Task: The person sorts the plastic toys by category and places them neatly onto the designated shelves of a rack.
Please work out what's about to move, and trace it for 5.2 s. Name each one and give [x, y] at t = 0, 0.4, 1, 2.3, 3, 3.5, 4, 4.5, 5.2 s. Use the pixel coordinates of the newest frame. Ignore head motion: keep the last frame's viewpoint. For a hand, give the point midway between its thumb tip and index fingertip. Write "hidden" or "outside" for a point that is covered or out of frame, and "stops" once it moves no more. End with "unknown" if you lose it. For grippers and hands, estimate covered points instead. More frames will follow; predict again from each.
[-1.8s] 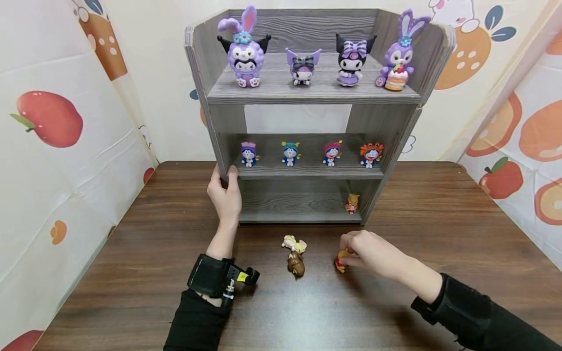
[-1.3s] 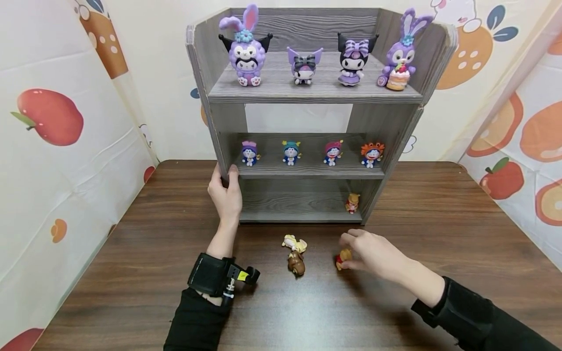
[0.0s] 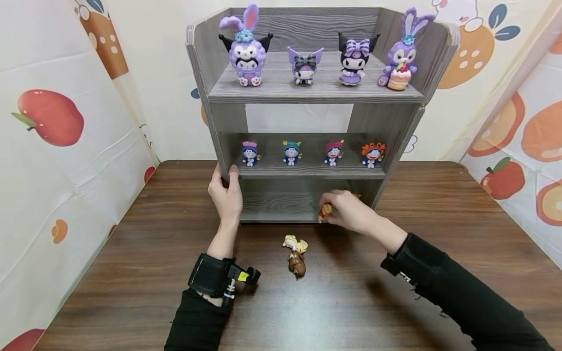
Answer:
yellow bear figurine in red shirt: [325, 213] [324, 202] stops
left hand: [232, 167] [232, 167] [233, 167] [232, 166] [232, 166] [232, 166] [231, 166] [221, 157] [285, 185]
right hand: [323, 215] [322, 204] [323, 201] [343, 203] [408, 153] [393, 156] [388, 158] stops

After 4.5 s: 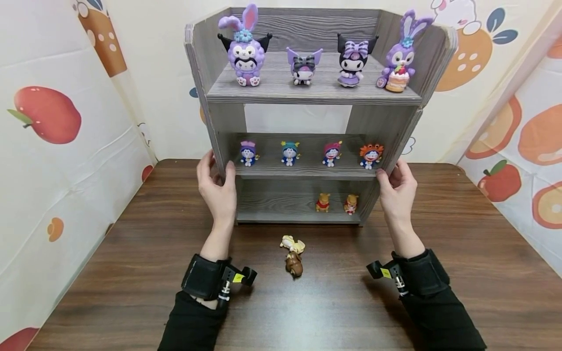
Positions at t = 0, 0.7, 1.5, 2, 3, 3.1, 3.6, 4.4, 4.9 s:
left hand: [219, 156] [283, 185] [307, 245] [300, 253] [306, 249] [306, 244] [292, 239] [291, 240] [290, 233]

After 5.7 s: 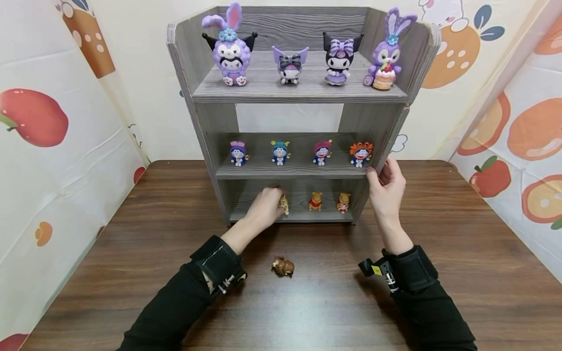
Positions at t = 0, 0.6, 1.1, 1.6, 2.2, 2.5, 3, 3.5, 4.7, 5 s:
brown owl figurine: [283, 267] [283, 267] [283, 267] [283, 267] hidden hidden hidden [283, 255] [270, 257] [274, 259]
left hand: [285, 202] [285, 199] [285, 199] [293, 210] [295, 262] [287, 274] [286, 272] [289, 259] [276, 258] [276, 265]

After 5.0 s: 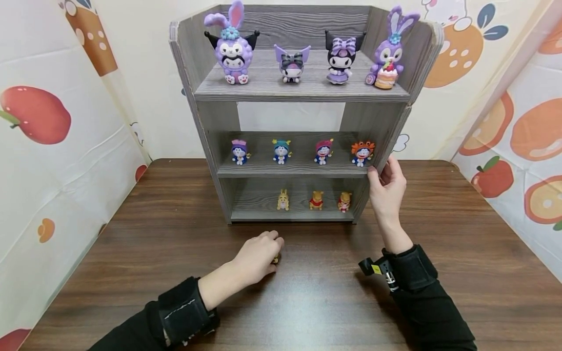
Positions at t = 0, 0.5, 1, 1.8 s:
brown owl figurine: [275, 257] [273, 256] [255, 225] [250, 205]
left hand: [277, 264] [273, 257] [255, 227] [247, 205]

